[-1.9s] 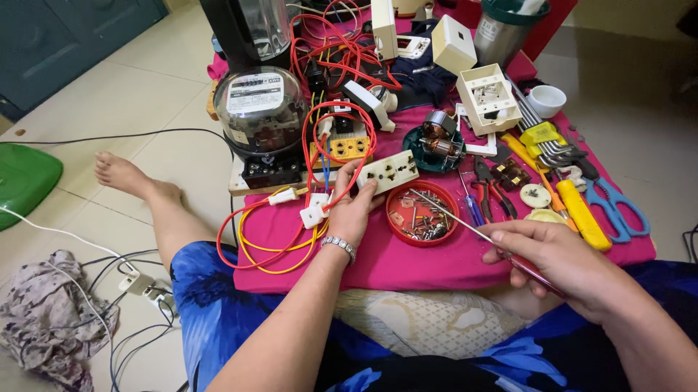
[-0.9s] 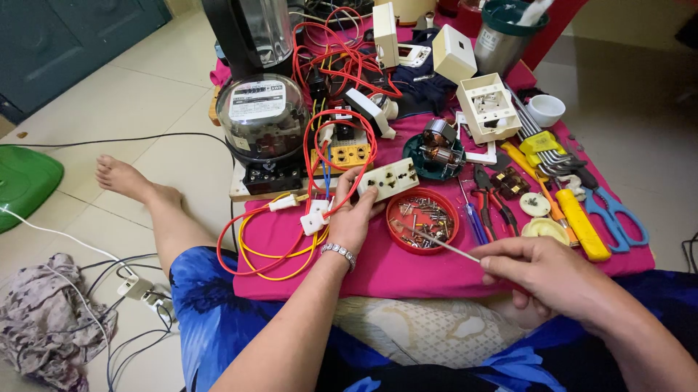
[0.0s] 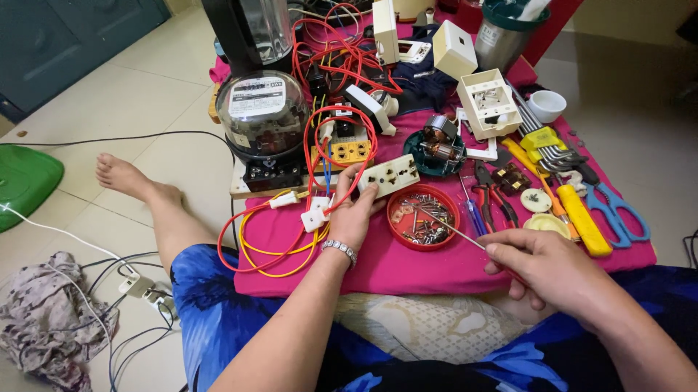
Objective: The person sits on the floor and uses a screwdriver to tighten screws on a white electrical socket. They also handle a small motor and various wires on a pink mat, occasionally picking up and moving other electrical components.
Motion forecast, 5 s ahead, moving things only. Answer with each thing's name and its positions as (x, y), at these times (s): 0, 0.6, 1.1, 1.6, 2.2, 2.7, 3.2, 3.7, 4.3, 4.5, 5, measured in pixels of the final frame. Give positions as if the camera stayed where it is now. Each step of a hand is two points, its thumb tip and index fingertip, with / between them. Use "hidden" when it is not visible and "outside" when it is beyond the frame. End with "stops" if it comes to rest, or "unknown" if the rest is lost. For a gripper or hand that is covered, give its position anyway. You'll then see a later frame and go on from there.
long screwdriver with red handle: (484, 248) (488, 238) (486, 235) (490, 239) (505, 233) (490, 240) (500, 237) (514, 243) (506, 247) (512, 243) (513, 246)
right hand: (493, 251)/(483, 250) (498, 243)/(488, 237) (496, 242)/(488, 239) (500, 246)/(489, 243) (515, 243)/(505, 239) (500, 249)/(492, 245) (509, 246)/(502, 241) (527, 253)/(518, 249) (518, 260)/(514, 258) (525, 256)/(522, 254) (526, 255)/(531, 258)

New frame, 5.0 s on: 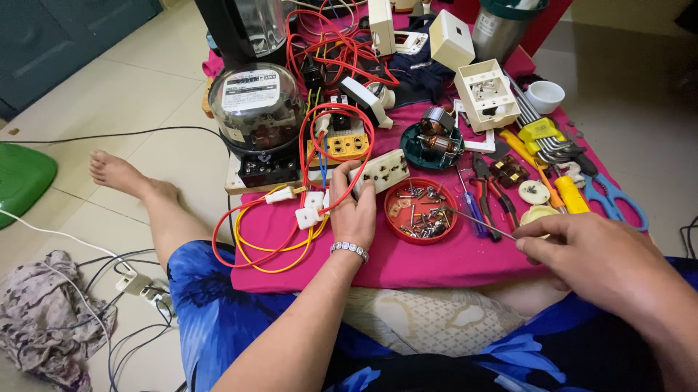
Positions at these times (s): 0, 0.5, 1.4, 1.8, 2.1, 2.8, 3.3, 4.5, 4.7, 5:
long screwdriver with red handle: (511, 237) (510, 229) (517, 236) (493, 218) (497, 219) (504, 217) (481, 233) (491, 231) (497, 239) (526, 248)
right hand: (525, 246)/(529, 248) (521, 238)/(525, 241) (535, 245)/(536, 246) (502, 230)/(498, 224) (506, 229)/(502, 228) (514, 224)/(514, 223) (489, 243)/(483, 239) (502, 242)/(500, 238) (509, 247)/(507, 246) (534, 262)/(535, 256)

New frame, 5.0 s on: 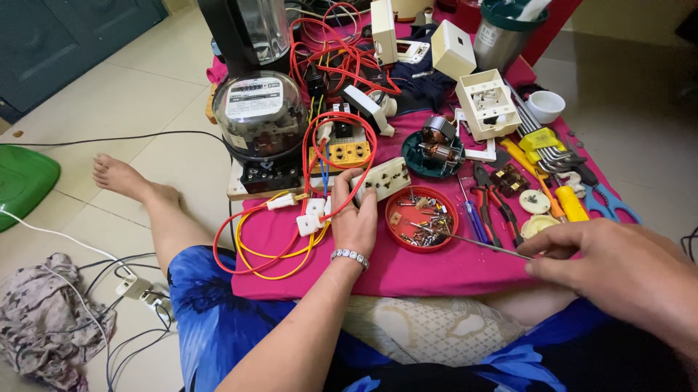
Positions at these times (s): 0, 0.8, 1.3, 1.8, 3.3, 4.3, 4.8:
long screwdriver with red handle: (526, 257) (534, 239) (502, 241) (503, 248) (497, 245) (496, 248) (483, 234)
right hand: (533, 271)/(535, 265) (538, 257)/(535, 242) (503, 256)/(499, 239) (502, 262)/(499, 246) (497, 259)/(494, 245) (504, 263)/(499, 248) (485, 248)/(486, 237)

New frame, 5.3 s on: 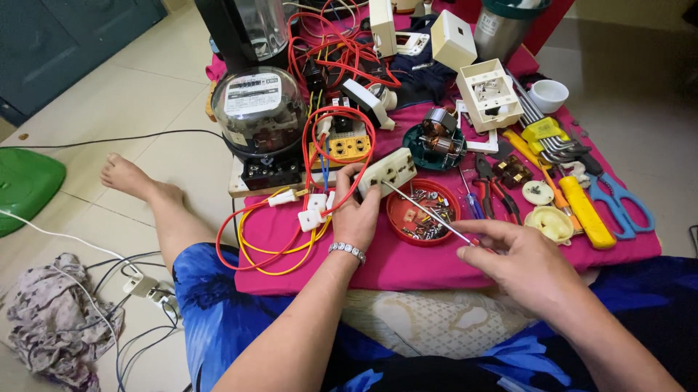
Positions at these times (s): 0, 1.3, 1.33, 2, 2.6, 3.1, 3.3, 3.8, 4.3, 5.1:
long screwdriver with red handle: (460, 235) (463, 241) (464, 241) (464, 248) (461, 248) (460, 250) (461, 247) (461, 241) (465, 236) (467, 240)
left hand: (374, 189)/(363, 168) (387, 197)/(371, 163) (387, 197)/(371, 163) (385, 198)/(369, 165) (384, 195)/(377, 179) (387, 196)/(379, 177) (387, 196)/(381, 175) (386, 195)/(380, 178) stops
right hand: (465, 254)/(455, 234) (477, 252)/(462, 241) (477, 253)/(462, 241) (480, 251)/(464, 262) (477, 255)/(461, 260) (476, 254)/(470, 274) (478, 253)/(468, 266) (474, 256)/(454, 241) (481, 265)/(460, 231) (480, 263)/(464, 238)

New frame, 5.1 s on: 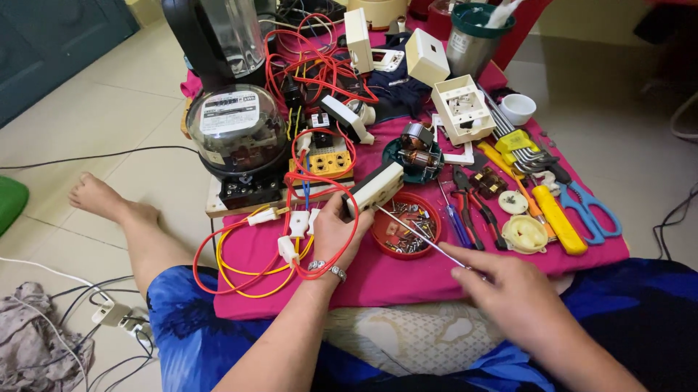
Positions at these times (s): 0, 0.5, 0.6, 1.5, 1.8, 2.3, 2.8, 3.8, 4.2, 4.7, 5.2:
long screwdriver with red handle: (447, 255) (449, 260) (442, 261) (443, 264) (435, 248) (440, 261) (450, 255) (446, 262) (456, 257) (446, 246) (450, 248)
right hand: (461, 277)/(444, 252) (466, 263)/(453, 277) (465, 266)/(457, 285) (458, 269)/(453, 284) (458, 281)/(438, 249) (461, 270)/(440, 265) (457, 270)/(450, 244) (452, 283)/(443, 259) (472, 259)/(455, 265) (471, 276)/(449, 246) (467, 272)/(456, 250)

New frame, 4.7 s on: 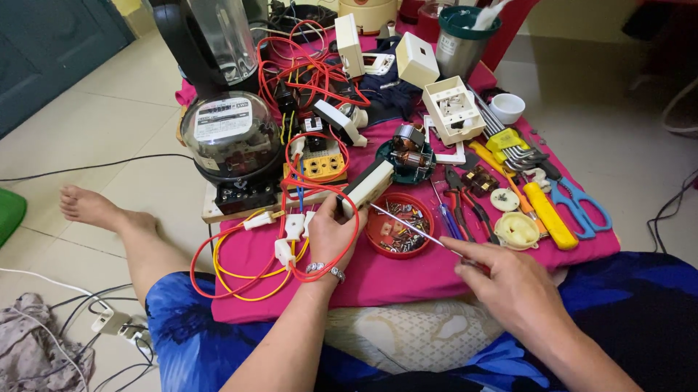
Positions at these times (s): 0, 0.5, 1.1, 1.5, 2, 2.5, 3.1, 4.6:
long screwdriver with red handle: (441, 244) (444, 246) (451, 254) (455, 249) (458, 252) (460, 248) (463, 241) (465, 249)
right hand: (466, 273)/(444, 244) (462, 270)/(450, 248) (462, 265)/(456, 259) (468, 259)/(459, 249) (474, 255)/(466, 274) (473, 259)/(464, 251) (472, 257)/(465, 242) (474, 263)/(462, 248)

